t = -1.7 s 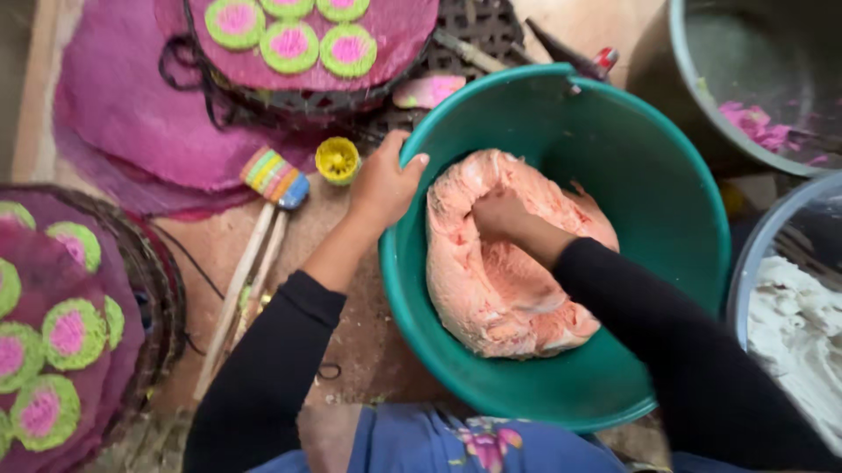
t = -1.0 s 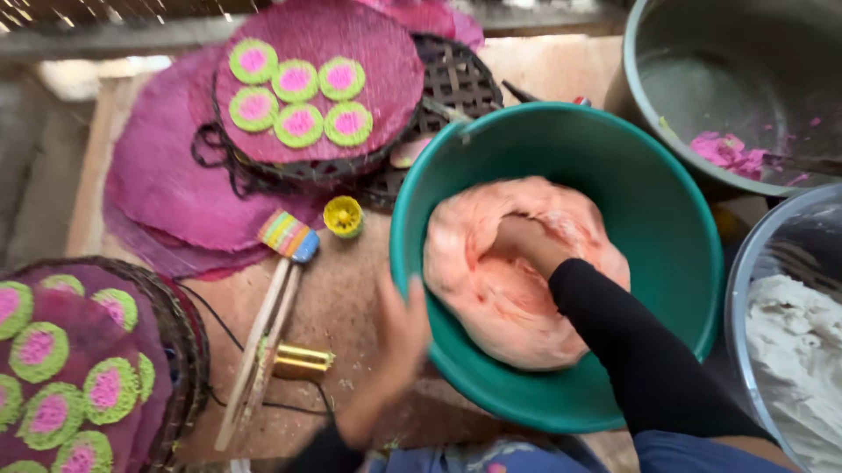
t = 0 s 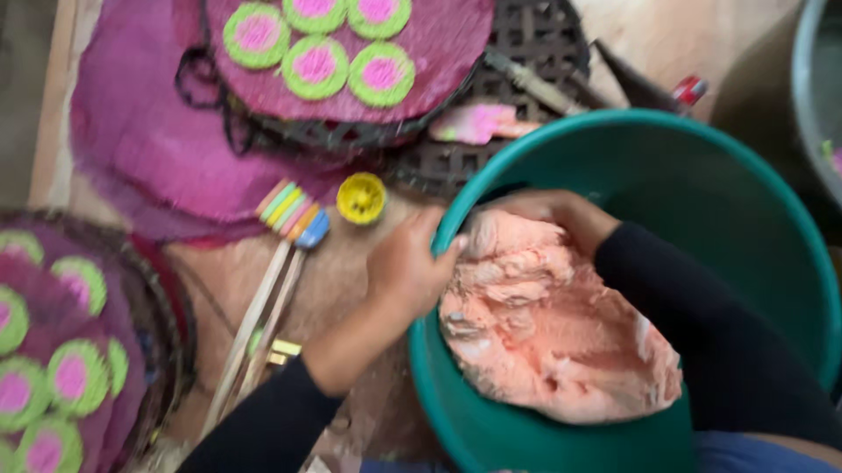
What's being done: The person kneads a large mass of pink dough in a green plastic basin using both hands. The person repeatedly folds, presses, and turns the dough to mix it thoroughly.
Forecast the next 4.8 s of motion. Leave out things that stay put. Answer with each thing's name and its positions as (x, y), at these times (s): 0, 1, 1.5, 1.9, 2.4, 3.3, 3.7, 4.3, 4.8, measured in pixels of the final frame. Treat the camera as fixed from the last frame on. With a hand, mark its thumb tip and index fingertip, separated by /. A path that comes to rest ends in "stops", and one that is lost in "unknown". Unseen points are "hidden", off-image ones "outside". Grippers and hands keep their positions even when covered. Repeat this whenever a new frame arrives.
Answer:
pink dough mass: (553, 319) (575, 304) (575, 324) (579, 282) (571, 314) (586, 357) (587, 337) (581, 318) (565, 299)
green plastic basin: (624, 305) (622, 323) (612, 346) (638, 315) (617, 356) (626, 356) (611, 332) (609, 333) (609, 321)
left hand: (465, 240)/(447, 224) (466, 247)/(445, 236) (469, 263)/(453, 244) (460, 273)/(443, 245) (469, 233)/(440, 190) (463, 225)/(452, 206) (465, 226)/(451, 211) (466, 222)/(457, 202) (465, 217)/(459, 195)
right hand: (519, 187)/(509, 199) (549, 266)/(541, 246) (550, 358)/(584, 357) (531, 259)/(544, 247) (726, 238)/(676, 242) (510, 363)/(494, 342) (597, 359)/(610, 345) (577, 350)/(580, 320) (504, 256)/(514, 231)

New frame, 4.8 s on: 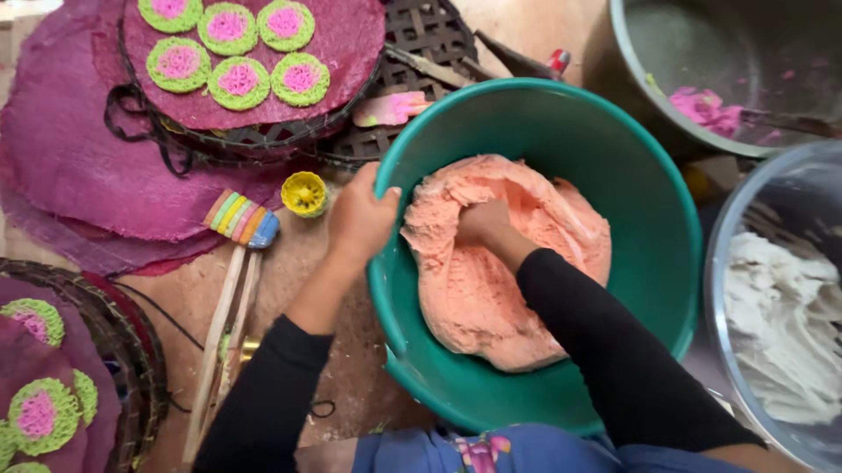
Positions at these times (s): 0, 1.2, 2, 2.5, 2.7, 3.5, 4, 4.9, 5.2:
pink dough mass: (507, 263) (503, 279) (526, 294) (520, 285) (515, 279) (521, 245) (510, 255) (520, 270) (515, 263)
green plastic basin: (534, 259) (534, 255) (530, 272) (536, 284) (529, 270) (552, 268) (535, 246) (531, 264) (539, 269)
left hand: (399, 192)/(391, 175) (400, 212)/(385, 185) (395, 205)/(383, 185) (400, 199)/(386, 178) (395, 199)/(382, 178) (364, 284)/(323, 255) (390, 203)/(371, 170) (391, 202)/(375, 167) (391, 205)/(376, 176)
right hand: (447, 235)/(453, 212) (489, 167)/(473, 178) (558, 361)/(557, 328) (496, 259)/(489, 248) (537, 336)/(562, 324) (555, 244)/(546, 239) (489, 143)/(480, 155) (520, 283)/(509, 267) (490, 222)/(490, 223)

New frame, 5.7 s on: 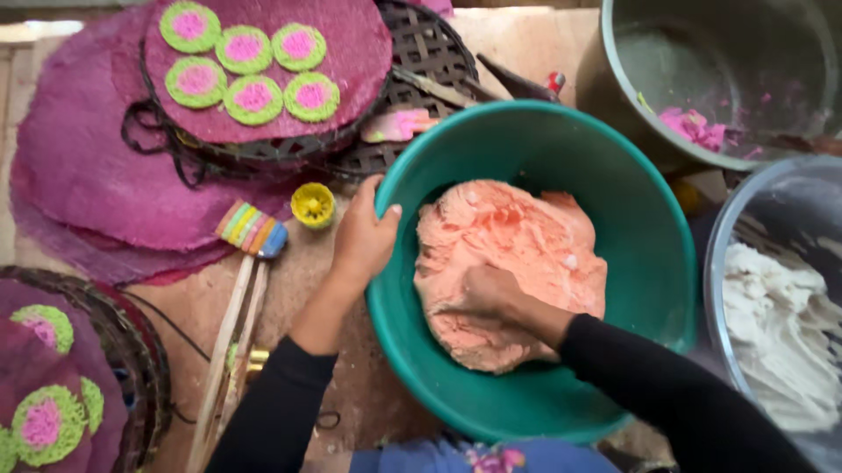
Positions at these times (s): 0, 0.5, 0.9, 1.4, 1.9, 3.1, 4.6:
pink dough mass: (508, 273) (514, 270) (512, 261) (503, 262) (502, 264) (507, 276) (508, 306)
green plastic basin: (531, 272) (547, 279) (552, 267) (542, 280) (537, 237) (537, 262) (532, 278)
left hand: (399, 211)/(383, 179) (407, 208)/(390, 177) (405, 243)/(386, 217) (403, 221)/(364, 184) (414, 203)/(393, 176) (404, 199)/(394, 178) (387, 219)/(376, 191)
right hand: (485, 315)/(501, 299) (492, 298)/(506, 286) (485, 271)/(501, 254) (588, 211)/(577, 211) (499, 160)/(484, 168) (491, 252)/(499, 250) (475, 338)/(444, 322)

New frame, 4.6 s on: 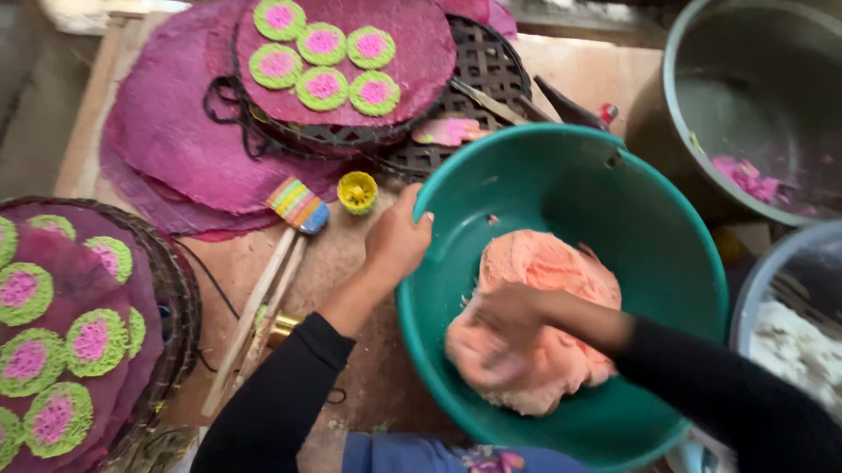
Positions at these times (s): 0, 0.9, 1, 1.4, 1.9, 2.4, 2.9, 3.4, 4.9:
pink dough mass: (533, 319) (533, 320) (533, 322) (534, 321) (515, 317) (541, 325) (523, 328) (521, 317) (517, 331)
green plastic basin: (563, 294) (558, 295) (558, 297) (552, 271) (554, 274) (563, 287) (558, 292) (551, 255) (554, 286)
right hand: (495, 345)/(466, 325) (599, 307)/(589, 303) (635, 281)/(622, 278) (598, 234)/(572, 244) (474, 212)/(465, 227) (553, 426)/(534, 358) (566, 350)/(546, 321) (522, 231)/(501, 244) (516, 322)/(511, 314)

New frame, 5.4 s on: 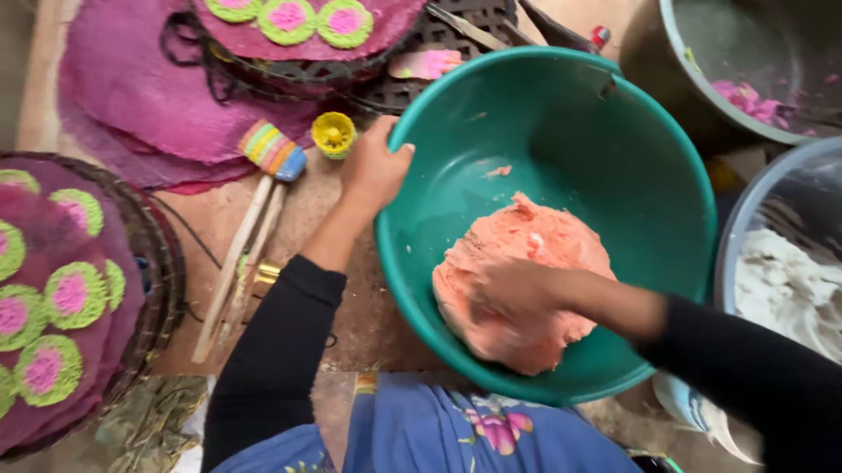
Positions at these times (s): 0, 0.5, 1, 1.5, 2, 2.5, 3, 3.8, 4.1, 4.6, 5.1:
pink dough mass: (524, 284) (509, 269) (521, 265) (518, 272) (516, 268) (521, 273) (514, 269) (517, 275) (516, 279) (518, 280) (523, 266)
left hand: (411, 147)/(402, 127) (414, 153)/(406, 135) (417, 146)/(409, 126) (414, 147)/(406, 129) (416, 145)/(408, 126) (417, 147)/(409, 128) (415, 145)/(408, 125) (417, 144)/(408, 126) (413, 146)/(405, 129) (420, 141)/(414, 122) (437, 124)/(433, 103)
right hand: (500, 326)/(484, 320) (517, 258)/(513, 255) (518, 344)/(487, 316) (499, 315)/(491, 259) (495, 300)/(481, 274) (528, 208)/(511, 220) (491, 170)/(471, 195) (520, 322)/(506, 257) (575, 264)/(553, 256) (509, 247)/(502, 236) (579, 198)/(585, 191)

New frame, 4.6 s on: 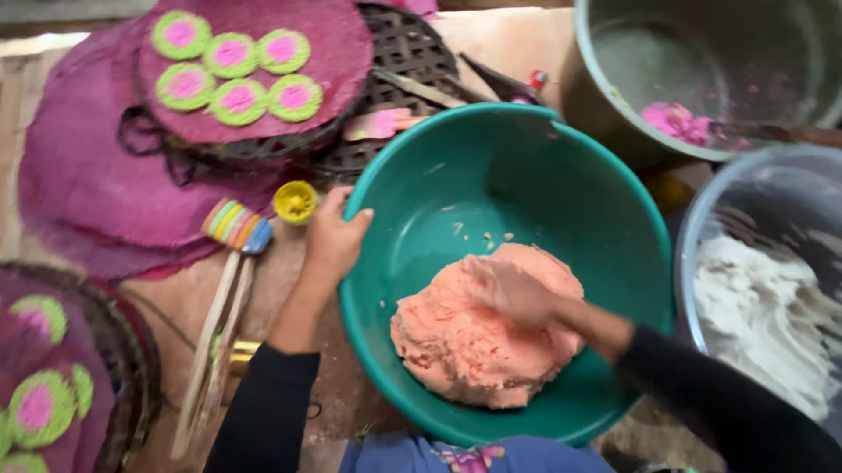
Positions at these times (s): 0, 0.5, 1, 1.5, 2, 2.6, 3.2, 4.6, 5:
pink dough mass: (487, 325) (493, 306) (499, 304) (494, 316) (490, 320) (483, 324) (484, 323) (486, 315) (490, 311)
left hand: (366, 208)/(359, 189) (383, 188)/(376, 167) (384, 196)/(378, 178) (371, 203)/(365, 187) (373, 205)/(366, 190) (371, 205)/(366, 189) (374, 205)/(368, 189) (378, 203)/(370, 189) (380, 193)/(373, 179)
right hand: (472, 294)/(466, 281) (536, 232)/(542, 224) (505, 255)/(504, 231) (464, 346)/(442, 332) (485, 281)/(460, 260) (488, 251)/(469, 233) (521, 267)/(524, 255) (475, 314)/(516, 274) (518, 253)/(525, 257)

